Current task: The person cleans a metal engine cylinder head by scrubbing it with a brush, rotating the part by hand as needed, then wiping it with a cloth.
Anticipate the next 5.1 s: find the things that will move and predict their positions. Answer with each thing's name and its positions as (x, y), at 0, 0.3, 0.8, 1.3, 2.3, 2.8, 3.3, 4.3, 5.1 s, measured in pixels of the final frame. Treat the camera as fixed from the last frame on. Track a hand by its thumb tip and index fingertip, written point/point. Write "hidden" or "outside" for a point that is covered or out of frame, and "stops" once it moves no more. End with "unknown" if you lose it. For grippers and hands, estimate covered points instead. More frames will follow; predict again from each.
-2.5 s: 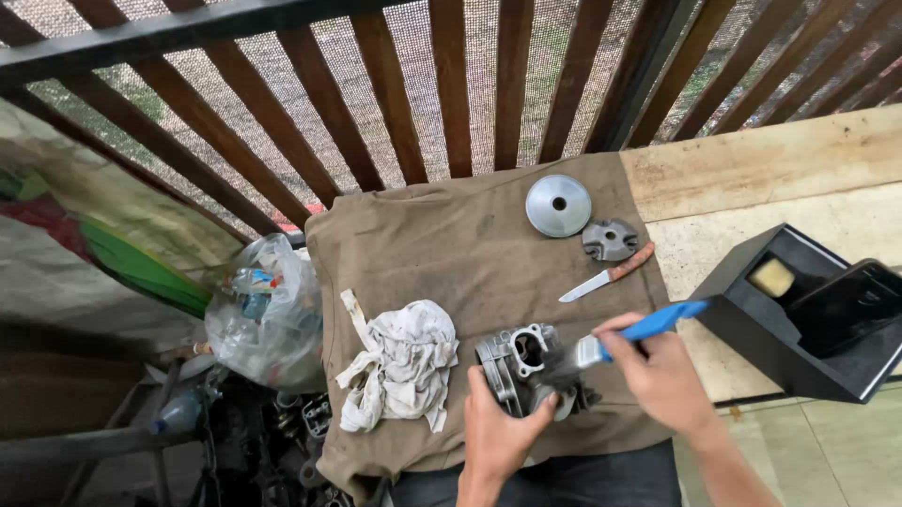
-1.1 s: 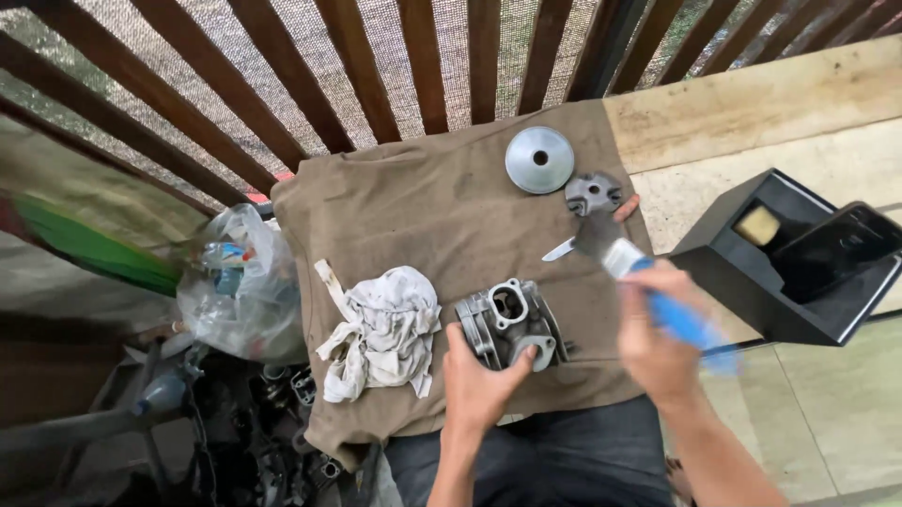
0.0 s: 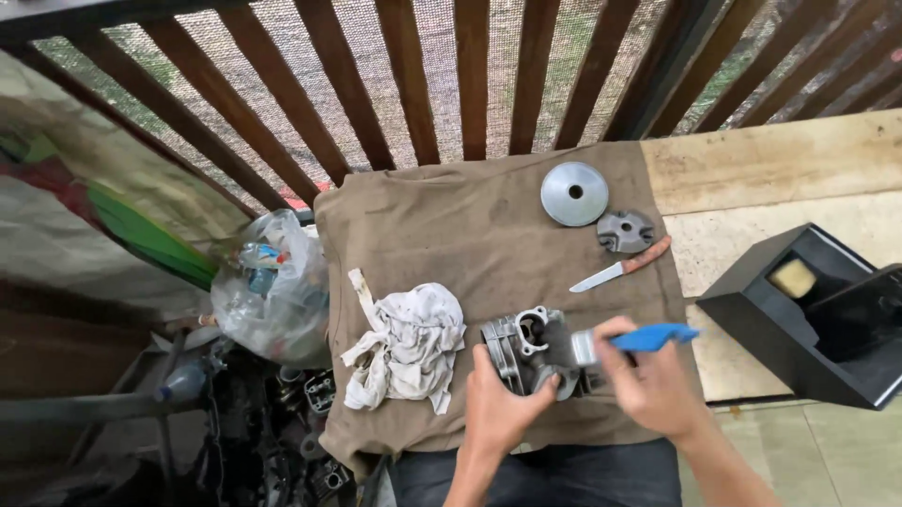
blue-handled paintbrush: (615, 344) (615, 334) (635, 337) (642, 323) (658, 327) (642, 335) (636, 334) (616, 315) (637, 322)
metal engine cylinder head: (530, 353) (534, 355) (537, 354) (535, 353) (538, 356) (537, 355) (535, 354) (550, 376) (520, 357)
left hand: (555, 377)/(509, 352) (561, 381)/(513, 356) (566, 377)/(515, 353) (560, 378)/(511, 353) (564, 381)/(515, 353) (559, 385)/(513, 356) (557, 381)/(510, 356) (573, 409)/(521, 366) (541, 384)/(501, 352)
right hand: (616, 334)/(618, 329) (615, 330)/(613, 323) (631, 336)/(627, 335) (628, 320)/(629, 316) (645, 319)/(642, 319) (641, 324)/(632, 326) (641, 335)/(629, 332) (605, 324)/(597, 318) (630, 321)/(620, 318)

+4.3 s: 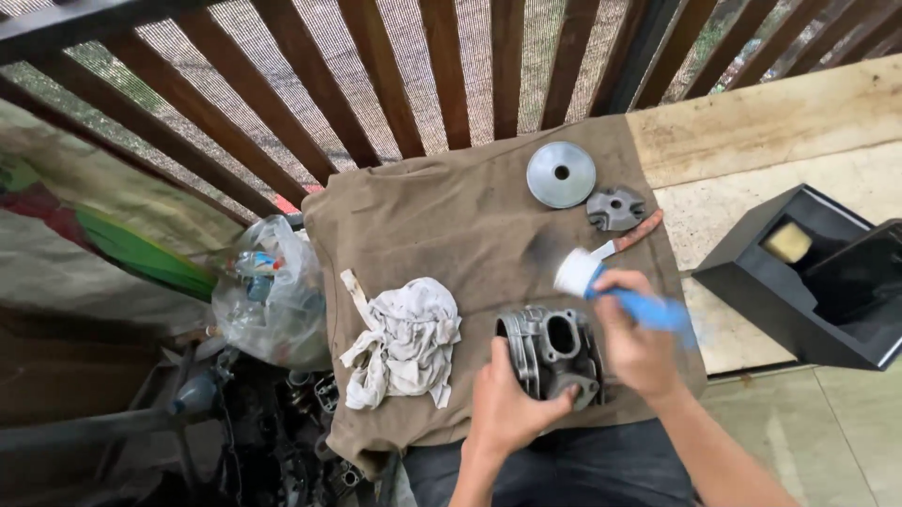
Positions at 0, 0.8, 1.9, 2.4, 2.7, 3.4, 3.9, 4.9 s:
blue-handled paintbrush: (613, 292) (636, 297) (640, 348) (644, 341) (653, 355) (670, 340) (655, 336) (632, 337)
metal engine cylinder head: (550, 356) (518, 339) (507, 335) (512, 334) (510, 334) (547, 344) (535, 337) (534, 348)
left hand: (574, 388)/(520, 349) (540, 366)/(499, 336) (528, 359)/(488, 332) (531, 356)/(492, 328) (531, 358)/(493, 330) (575, 373)/(519, 345) (558, 360)/(509, 339) (551, 383)/(507, 345)
right hand: (603, 301)/(594, 296) (628, 296)/(618, 294) (656, 347)/(636, 341) (663, 344)/(646, 334) (666, 349)/(645, 347) (685, 337)/(660, 332) (672, 332)/(648, 329) (654, 320)/(641, 318)

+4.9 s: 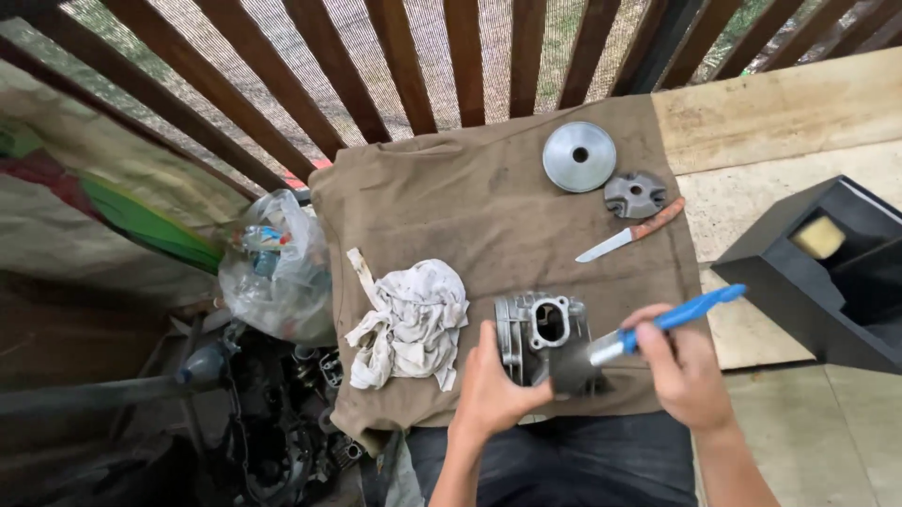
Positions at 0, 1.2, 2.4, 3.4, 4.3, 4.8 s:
blue-handled paintbrush: (645, 332) (703, 312) (642, 284) (655, 296) (633, 301) (602, 309)
metal engine cylinder head: (543, 341) (546, 350) (557, 357) (548, 347) (544, 341) (544, 340)
left hand: (560, 377)/(515, 336) (559, 385)/(516, 332) (572, 393)/(523, 338) (564, 383)/(521, 335) (558, 373)/(512, 330) (561, 374)/(515, 330)
right hand: (670, 317)/(656, 313) (689, 307)/(674, 302) (624, 282)/(623, 274) (647, 287)/(639, 288) (646, 280)/(641, 281) (618, 284)/(608, 283)

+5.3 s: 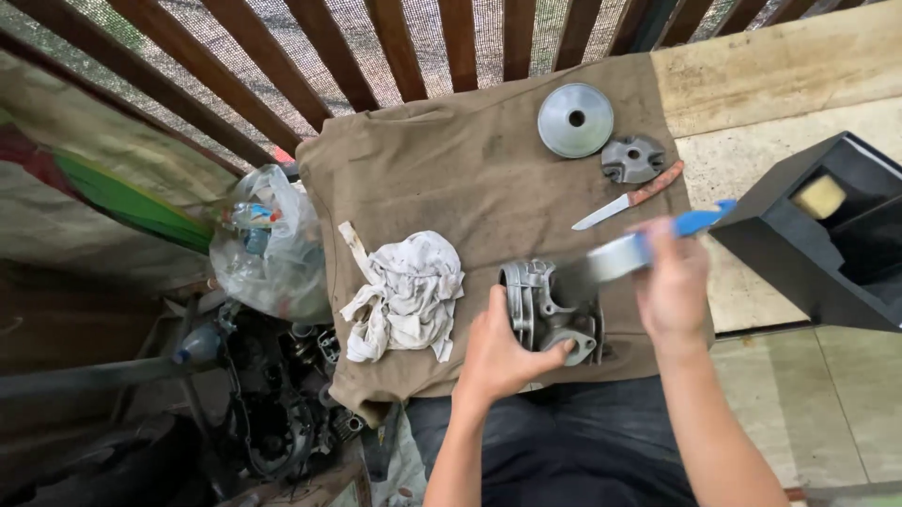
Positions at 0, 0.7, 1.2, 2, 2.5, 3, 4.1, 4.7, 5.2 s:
blue-handled paintbrush: (641, 249) (654, 244) (628, 270) (583, 326) (610, 330) (596, 324) (587, 308) (573, 315) (581, 297)
metal engine cylinder head: (551, 311) (533, 306) (514, 307) (487, 311) (484, 317) (481, 315) stops
left hand: (568, 346)/(516, 303) (546, 335)/(507, 298) (525, 336)/(488, 291) (460, 334)/(437, 293) (457, 342)/(439, 296) (459, 342)/(448, 296) (457, 340)/(436, 294) stops
right hand: (653, 227)/(642, 228) (638, 237)/(631, 236) (611, 280)/(609, 270) (573, 321)/(570, 311) (596, 336)/(591, 327) (576, 333)/(573, 324) (583, 301)/(582, 298) (569, 324)/(566, 312) (591, 288)/(588, 283)

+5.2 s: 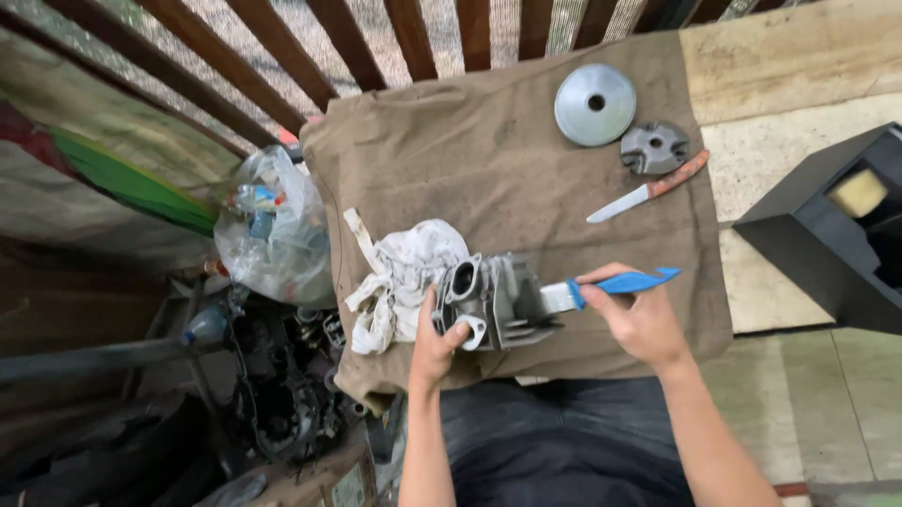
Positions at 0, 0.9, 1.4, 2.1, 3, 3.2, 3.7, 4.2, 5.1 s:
blue-handled paintbrush: (595, 290) (631, 275) (658, 266) (669, 257) (647, 288) (656, 294) (659, 289) (661, 291) (699, 270)
metal engine cylinder head: (489, 300) (489, 300) (498, 296) (509, 303) (543, 311) (548, 313) (553, 316) (558, 317) (543, 304)
left hand: (464, 325)/(444, 279) (465, 324)/(439, 282) (480, 321)/(442, 282) (505, 331)/(469, 272) (554, 347)/(508, 301) (562, 349)/(517, 296) (569, 352)/(518, 304) (572, 353)/(524, 302) (561, 332)/(513, 298)
right hand: (605, 282)/(603, 276) (614, 288)/(616, 278) (649, 271)/(646, 260) (651, 275)/(650, 258) (653, 276)/(656, 267) (635, 285)/(643, 274) (636, 287)/(646, 269) (635, 286)/(643, 272) (660, 275)/(662, 257)

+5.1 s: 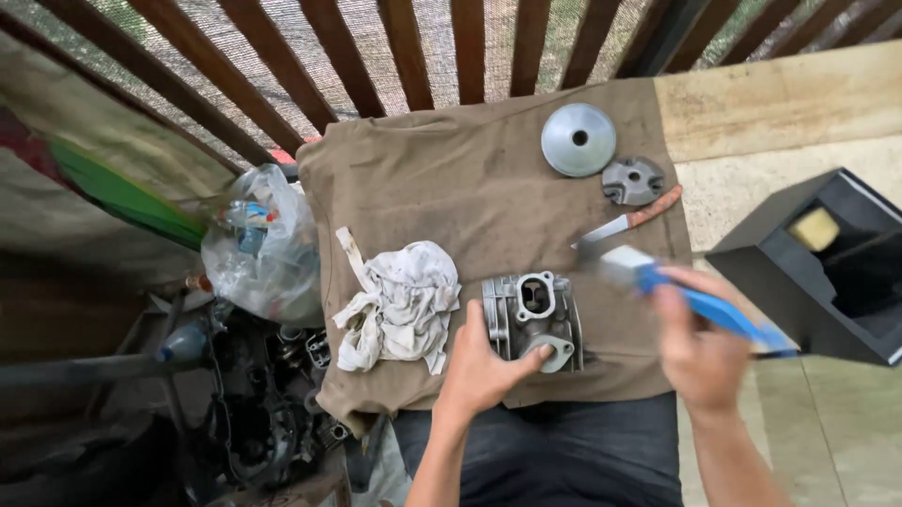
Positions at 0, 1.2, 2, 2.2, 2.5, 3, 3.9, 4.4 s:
blue-handled paintbrush: (676, 290) (685, 334) (715, 272) (710, 276) (695, 312) (656, 312) (706, 283) (634, 304)
metal engine cylinder head: (531, 321) (539, 320) (528, 326) (524, 328) (527, 329) (531, 336) (540, 326) (513, 307)
left hand: (548, 349)/(502, 315) (516, 316)/(504, 324) (496, 319)/(490, 322) (492, 318)/(484, 320) (496, 316)/(487, 320) (501, 323)/(491, 323) (525, 340)/(508, 327) (514, 359)/(494, 338)
right hand: (641, 294)/(643, 278) (663, 329)/(665, 319) (685, 278)/(686, 269) (682, 288)/(683, 279) (667, 320)/(664, 307) (644, 304)/(642, 290) (701, 275)/(689, 268) (614, 301)/(615, 291)

